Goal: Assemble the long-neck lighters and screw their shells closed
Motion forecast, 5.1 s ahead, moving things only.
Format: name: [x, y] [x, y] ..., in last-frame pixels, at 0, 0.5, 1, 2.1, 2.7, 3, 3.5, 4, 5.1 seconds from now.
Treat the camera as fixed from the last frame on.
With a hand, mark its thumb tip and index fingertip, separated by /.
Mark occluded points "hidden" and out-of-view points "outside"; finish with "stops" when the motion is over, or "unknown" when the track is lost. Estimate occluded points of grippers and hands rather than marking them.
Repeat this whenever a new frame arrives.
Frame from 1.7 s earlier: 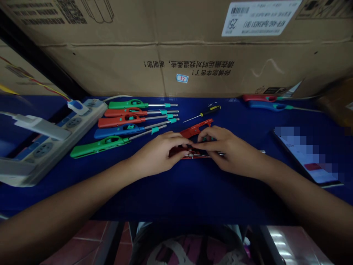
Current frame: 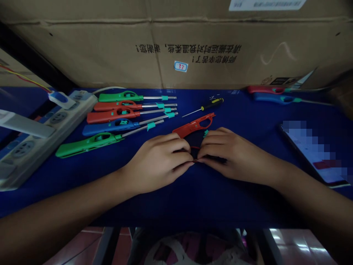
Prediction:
open red lighter body with metal neck: [195, 156] [195, 156] [196, 156] [194, 155] [197, 155] [197, 156] [191, 155] [185, 157] [182, 158]
left hand: [193, 161]/[191, 162] [193, 162]/[194, 161] [193, 165]/[197, 162] [194, 166]/[197, 164] [192, 164]/[196, 162] [192, 163]/[195, 162] [187, 149]/[189, 151] [168, 156]/[170, 155] [167, 163]/[169, 163]
right hand: [201, 160]/[199, 163] [206, 157]/[200, 161] [207, 155]/[200, 159] [202, 156]/[199, 158] [207, 151]/[204, 155] [211, 155]/[209, 158] [205, 152]/[205, 156] [196, 163]/[187, 161] [197, 163]/[183, 160]

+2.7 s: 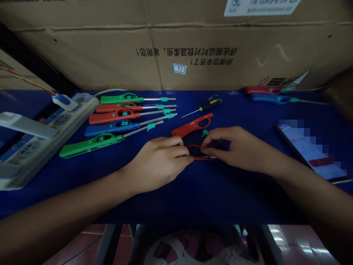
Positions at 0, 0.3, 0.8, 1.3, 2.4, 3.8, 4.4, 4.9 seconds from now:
open red lighter body with metal neck: [196, 155] [196, 155] [190, 154] [184, 156] [181, 157] stops
left hand: [191, 163]/[195, 161] [191, 161]/[194, 160] [186, 149]/[188, 150] [168, 156]/[170, 155] [166, 162]/[168, 162] [168, 160]/[166, 162] [169, 155]/[174, 156] [171, 158]/[171, 159]
right hand: [205, 150]/[202, 154] [209, 154]/[207, 157] [203, 151]/[203, 155] [195, 162]/[186, 160] [195, 162]/[182, 159] [195, 164]/[187, 165] stops

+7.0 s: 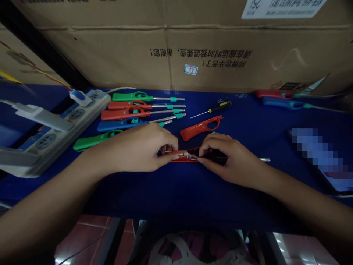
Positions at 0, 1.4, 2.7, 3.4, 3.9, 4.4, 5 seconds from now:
open red lighter body with metal neck: [190, 158] [190, 158] [190, 156] [200, 157] [201, 155] stops
small lighter gas tank with valve: [178, 154] [179, 153] [166, 141] hidden hidden hidden hidden
teal plastic trigger: [214, 135] [214, 135] [214, 135] [214, 135] [214, 135] [209, 137] [203, 145]
left hand: [176, 155]/[176, 158] [180, 156]/[183, 158] [164, 141]/[165, 141] [191, 162]/[197, 159] [193, 159]/[196, 155] [203, 154]/[204, 147] [201, 147]/[198, 152]
right hand: [202, 159]/[201, 159] [201, 156]/[197, 157] [213, 158]/[210, 157] [216, 155]/[217, 158] [218, 136]/[216, 131] [212, 142]/[208, 132] [212, 150]/[208, 153]

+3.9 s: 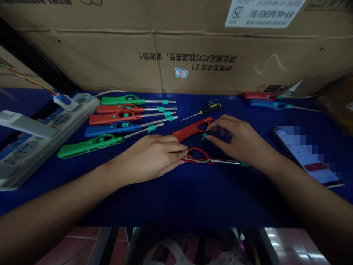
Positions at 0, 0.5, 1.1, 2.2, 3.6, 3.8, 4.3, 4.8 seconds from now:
teal plastic trigger: [205, 136] [199, 139] [194, 147] [194, 154] [192, 153] [193, 153] [192, 154] [196, 156]
left hand: [184, 161]/[188, 157] [193, 156]/[195, 149] [191, 149]/[189, 154] [185, 161]/[188, 154] [183, 160]/[188, 153] [183, 160]/[190, 151] [183, 160]/[193, 148] [182, 160]/[194, 155]
right hand: [208, 137]/[207, 133] [202, 144]/[198, 134] [202, 152]/[199, 155] [205, 154]/[202, 161] [200, 156]/[200, 161] [203, 157]/[201, 161] [202, 158]/[199, 162] [206, 157]/[202, 163]

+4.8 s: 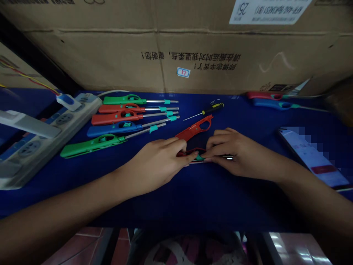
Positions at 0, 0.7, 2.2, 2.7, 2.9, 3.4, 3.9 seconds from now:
open red lighter body with metal neck: [193, 157] [194, 155] [191, 152] [188, 153] [188, 153] [186, 157] [186, 158]
small lighter gas tank with valve: hidden hidden hidden [161, 142] [160, 142] [176, 153] [178, 156]
teal plastic trigger: [199, 157] [196, 154] [197, 151] [194, 151] hidden hidden hidden
left hand: [184, 161]/[196, 156] [187, 159]/[198, 145] [193, 156]/[195, 143] [164, 137]/[166, 133] [161, 144]/[164, 136] [180, 154]/[187, 154] [178, 158]/[189, 158]
right hand: [209, 158]/[205, 164] [204, 160]/[202, 150] [207, 151]/[199, 144] [199, 160]/[195, 158] [197, 160]/[193, 160] [196, 156]/[195, 157] [196, 156]/[194, 158]

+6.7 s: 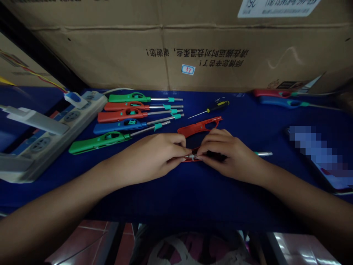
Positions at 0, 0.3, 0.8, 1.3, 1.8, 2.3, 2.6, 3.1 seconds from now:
small lighter gas tank with valve: [186, 157] [187, 157] [185, 155] [183, 154] [183, 154] [181, 154] stops
left hand: [184, 159]/[193, 160] [184, 159]/[193, 160] [184, 156]/[195, 156] [181, 155]/[193, 154] [182, 155]/[194, 156] [180, 157]/[187, 155] [182, 156]/[186, 155] [182, 155]/[183, 152]
right hand: [199, 157]/[198, 159] [200, 157]/[197, 160] [203, 156]/[197, 157] [205, 152]/[195, 151] [204, 152]/[194, 150] [203, 157]/[192, 156] [205, 166]/[193, 157] [210, 152]/[198, 138]

